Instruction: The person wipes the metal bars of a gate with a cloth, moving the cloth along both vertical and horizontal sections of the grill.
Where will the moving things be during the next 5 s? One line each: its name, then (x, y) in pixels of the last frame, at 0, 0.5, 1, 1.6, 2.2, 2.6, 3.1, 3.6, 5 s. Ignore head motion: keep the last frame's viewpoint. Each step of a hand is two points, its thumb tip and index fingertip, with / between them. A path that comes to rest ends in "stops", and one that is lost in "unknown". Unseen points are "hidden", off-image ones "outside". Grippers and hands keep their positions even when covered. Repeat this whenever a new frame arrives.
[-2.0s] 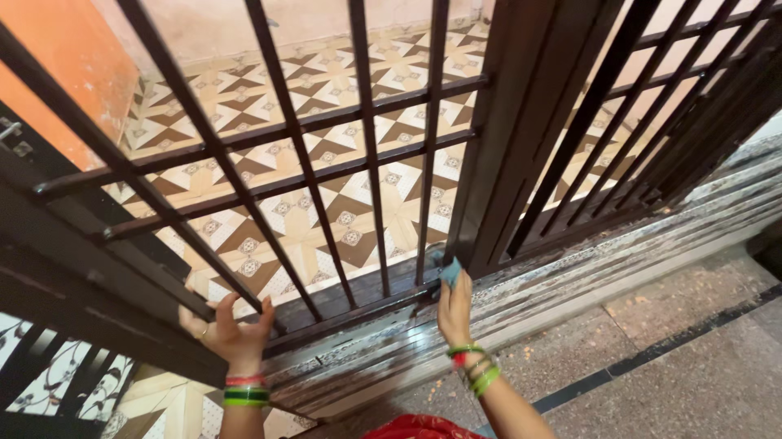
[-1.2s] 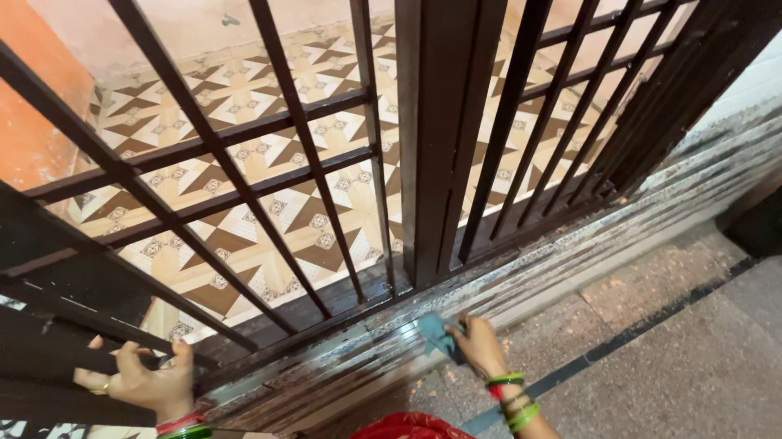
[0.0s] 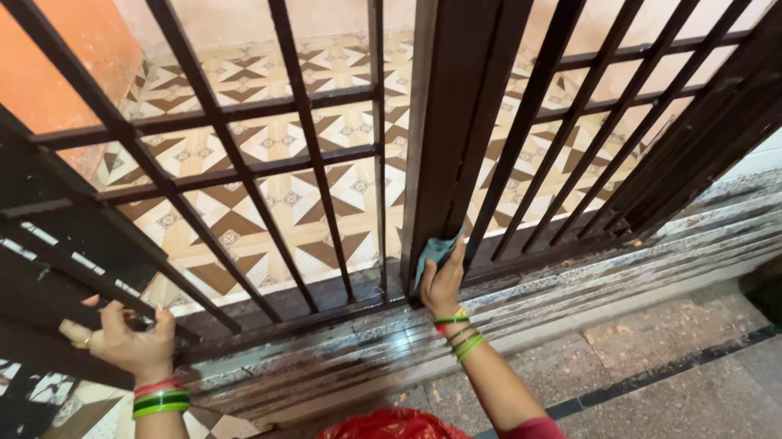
blue cleaning cloth: (436, 254) (491, 43) (463, 226) (438, 247) (447, 149) (426, 268) (456, 102) (424, 249) (412, 288)
left hand: (159, 304)/(133, 306) (165, 295)/(137, 308) (165, 303)/(142, 324) (180, 294)/(149, 296) (178, 292)/(148, 293) (178, 292)/(146, 291) (174, 290)/(144, 291) (172, 289)/(141, 295) (160, 288)/(132, 291)
right hand: (430, 257)/(463, 236) (459, 66)/(552, 23) (449, 229)/(487, 202) (420, 264)/(407, 248) (409, 200)/(413, 173) (408, 303)/(400, 281) (458, 124)/(446, 80) (416, 264)/(443, 238) (393, 287)/(435, 268)

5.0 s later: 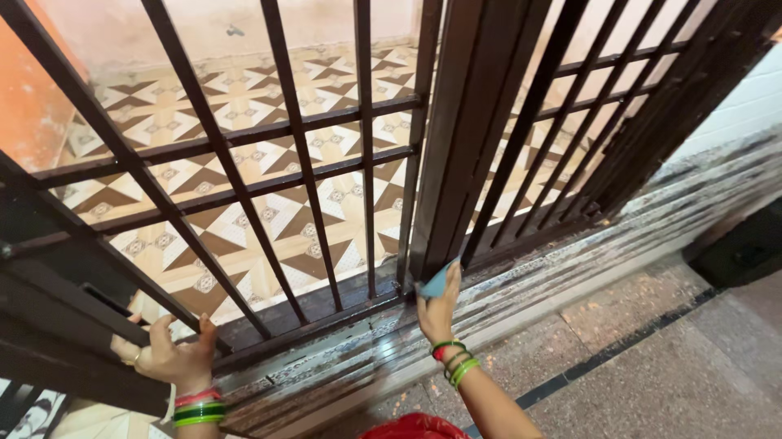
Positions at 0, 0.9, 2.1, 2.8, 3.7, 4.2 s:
blue cleaning cloth: (437, 283) (551, 265) (587, 189) (651, 106) (625, 110) (572, 205)
left hand: (205, 310)/(174, 318) (400, 299)/(379, 290) (472, 233)/(450, 217) (471, 228)/(447, 211) stops
right hand: (417, 285)/(457, 261) (565, 263)/(573, 258) (588, 182)/(579, 180) (651, 116)/(652, 105) (626, 112)/(634, 95) (576, 212)/(577, 202)

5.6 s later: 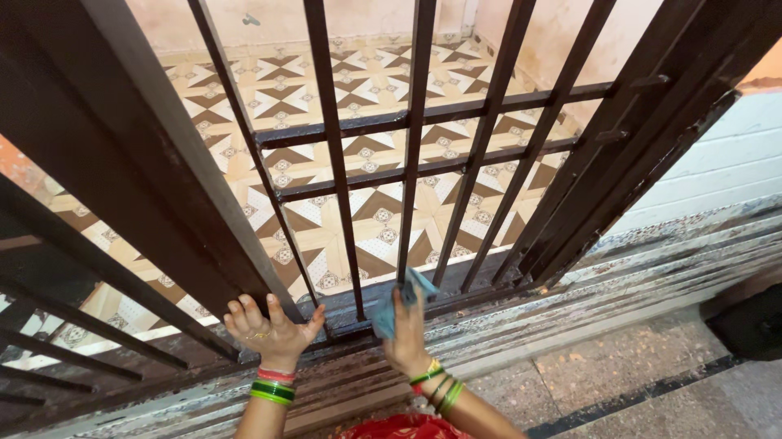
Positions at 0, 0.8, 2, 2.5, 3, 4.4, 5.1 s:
blue cleaning cloth: (401, 301) (387, 295) (336, 309) (339, 247) (321, 323) (569, 318) (627, 173)
left hand: (321, 307)/(269, 295) (321, 305)/(269, 293) (315, 310)/(274, 290) (309, 304)/(289, 278) (299, 300)/(283, 276) (294, 293)/(266, 277) (287, 294)/(254, 281)
right hand: (387, 313)/(395, 281) (376, 308)/(365, 291) (361, 329)/(342, 312) (352, 270)/(357, 237) (333, 346)/(316, 325) (593, 321)/(609, 305) (627, 186)/(625, 163)

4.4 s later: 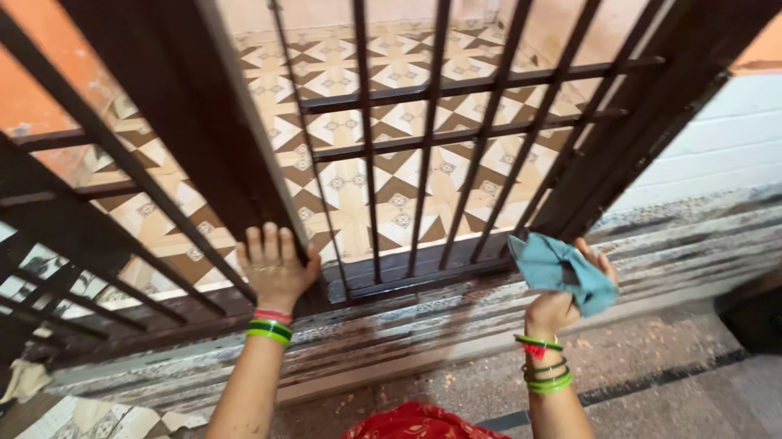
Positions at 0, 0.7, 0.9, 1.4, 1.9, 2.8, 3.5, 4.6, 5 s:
blue cleaning cloth: (562, 271) (620, 135) (571, 167) (536, 226) (590, 152) (685, 79) (549, 256) (548, 235) (552, 277)
left hand: (310, 246)/(286, 227) (304, 247)/(275, 229) (303, 249)/(274, 231) (305, 250)/(275, 232) (304, 250)/(276, 231) (295, 247)/(265, 229) (294, 252)/(258, 232) (303, 263)/(268, 246) (308, 258)/(271, 242)
right hand: (584, 271)/(600, 259) (619, 146)/(620, 126) (571, 172)/(597, 159) (539, 225)/(554, 218) (578, 158)/(611, 135) (646, 133)/(704, 89) (548, 270)/(542, 245) (552, 262)/(550, 238) (556, 292)/(548, 275)

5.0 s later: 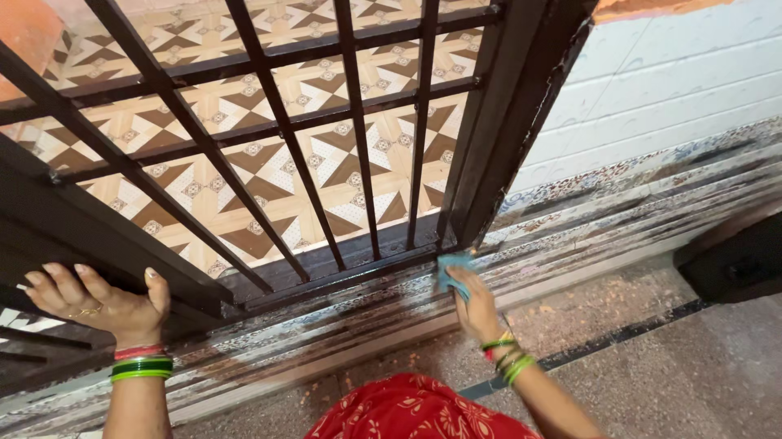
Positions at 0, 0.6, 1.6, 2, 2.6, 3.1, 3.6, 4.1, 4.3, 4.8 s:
blue cleaning cloth: (455, 272) (471, 244) (270, 317) (282, 307) (376, 301) (365, 247) (309, 269) (401, 241) (408, 241) (332, 257)
left hand: (152, 275)/(81, 264) (156, 270)/(86, 258) (198, 261)/(169, 249) (195, 260)/(165, 248) (193, 262)/(155, 248) (190, 263)/(144, 252) (186, 262)/(145, 251) (182, 262)/(133, 252) (182, 262)/(132, 251) (186, 259)/(140, 249)
right hand: (458, 289)/(452, 270) (462, 264)/(474, 243) (270, 339)/(271, 325) (296, 316)/(292, 298) (395, 294)/(388, 287) (347, 271)/(354, 245) (278, 298)/(287, 273) (389, 256)/(387, 237) (390, 248)/(390, 233) (306, 276)/(307, 252)

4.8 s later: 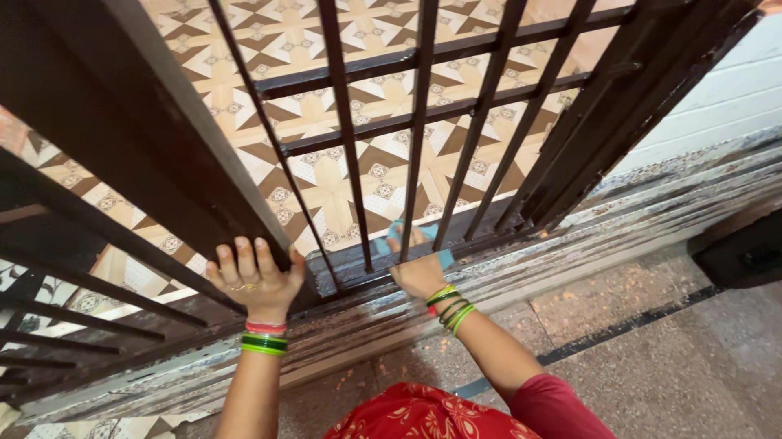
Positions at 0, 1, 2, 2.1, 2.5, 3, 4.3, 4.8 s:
blue cleaning cloth: (413, 244) (464, 228) (422, 249) (455, 241) (453, 237) (492, 268) (489, 220) (477, 135)
left hand: (290, 247)/(259, 236) (301, 244)/(266, 234) (286, 246)/(259, 237) (280, 247)/(253, 240) (271, 252)/(272, 241) (267, 257)/(268, 247) (266, 262)/(248, 248) (314, 314)/(254, 287)
right hand: (388, 262)/(389, 239) (449, 243)/(451, 230) (402, 282)/(409, 249) (433, 266)/(444, 242) (432, 262)/(441, 244) (531, 270)/(509, 250) (496, 232)/(494, 220) (494, 157)/(495, 132)

